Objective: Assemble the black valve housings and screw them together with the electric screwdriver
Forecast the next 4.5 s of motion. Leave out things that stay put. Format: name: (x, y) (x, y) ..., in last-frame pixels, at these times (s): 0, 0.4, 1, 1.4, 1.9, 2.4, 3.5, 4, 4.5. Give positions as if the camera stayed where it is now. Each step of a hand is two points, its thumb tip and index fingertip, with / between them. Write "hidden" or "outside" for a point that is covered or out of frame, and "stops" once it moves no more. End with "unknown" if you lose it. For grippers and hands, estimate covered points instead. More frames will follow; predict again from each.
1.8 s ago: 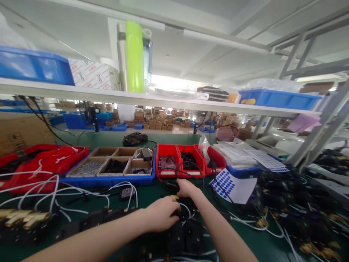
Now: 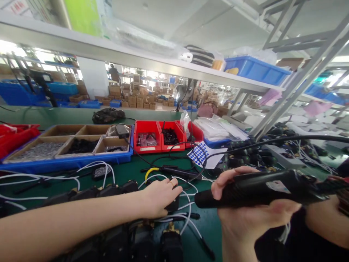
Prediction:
black electric screwdriver: (256, 189) (226, 156) (204, 146) (210, 144) (209, 144) (212, 145) (205, 143) (226, 150) (238, 178)
black valve housing: (171, 202) (173, 178) (174, 179) (177, 183) (176, 183) (177, 183) (177, 184) (177, 185) (169, 198)
left hand: (165, 212)/(181, 193) (171, 188)/(178, 172) (177, 172)/(178, 171) (179, 178)/(182, 175) (179, 178)/(182, 173) (179, 177)/(179, 174) (179, 179)/(179, 175) (179, 181)/(180, 177) (161, 218)/(165, 188)
right hand: (294, 197)/(237, 172) (250, 150)/(216, 147) (218, 136)/(200, 139) (231, 136)/(204, 138) (228, 138)/(202, 139) (233, 138)/(205, 139) (222, 135)/(198, 140) (257, 147)/(214, 144) (298, 190)/(223, 168)

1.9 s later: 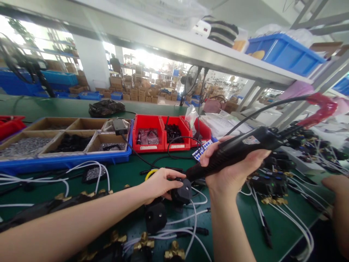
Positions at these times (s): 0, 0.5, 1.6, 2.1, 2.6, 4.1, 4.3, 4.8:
black electric screwdriver: (236, 151) (240, 153) (228, 149) (268, 164) (296, 217) (189, 141) (190, 144) (189, 145)
black valve housing: (182, 191) (182, 192) (183, 193) (183, 194) (174, 211) stops
black valve housing: (155, 216) (155, 216) (155, 216) (155, 216) (155, 211) (157, 191) stops
left hand: (185, 186)/(188, 178) (185, 186)/(185, 180) (186, 188)/(185, 182) (185, 191)/(186, 184) (163, 237)/(168, 197) (159, 185)/(161, 178) stops
right hand: (276, 147)/(222, 142) (284, 148)/(226, 143) (264, 141)/(215, 143) (347, 169)/(243, 152) unknown

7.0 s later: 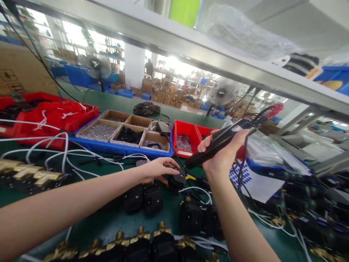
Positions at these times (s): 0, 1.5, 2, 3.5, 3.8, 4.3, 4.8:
black electric screwdriver: (218, 143) (201, 137) (221, 148) (171, 124) (168, 129) (171, 125) (170, 127)
black valve housing: (176, 180) (178, 181) (173, 195) (174, 202) stops
black valve housing: (153, 200) (153, 200) (153, 200) (151, 174) (154, 174) stops
left hand: (181, 175)/(179, 168) (179, 175)/(181, 170) (172, 194)/(180, 181) (150, 190)/(160, 169) (152, 178)/(160, 165) (157, 170)/(160, 166) (156, 170)/(159, 166)
right hand: (252, 129)/(213, 134) (219, 127)/(191, 138) (260, 137)/(211, 142) (194, 103)/(165, 123) (183, 110)/(161, 126) (187, 108)/(164, 124) (183, 113)/(164, 127)

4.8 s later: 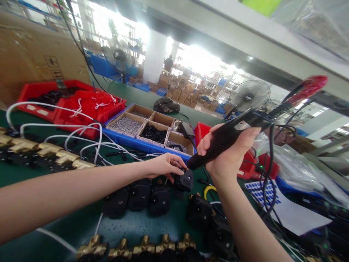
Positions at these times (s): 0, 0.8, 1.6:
black electric screwdriver: (228, 135) (228, 139) (310, 155)
black valve housing: (184, 180) (184, 180) (179, 204)
left hand: (187, 176)/(186, 170) (188, 175)/(185, 170) (157, 210)/(166, 189)
right hand: (263, 123)/(213, 133) (259, 133)/(211, 145) unknown

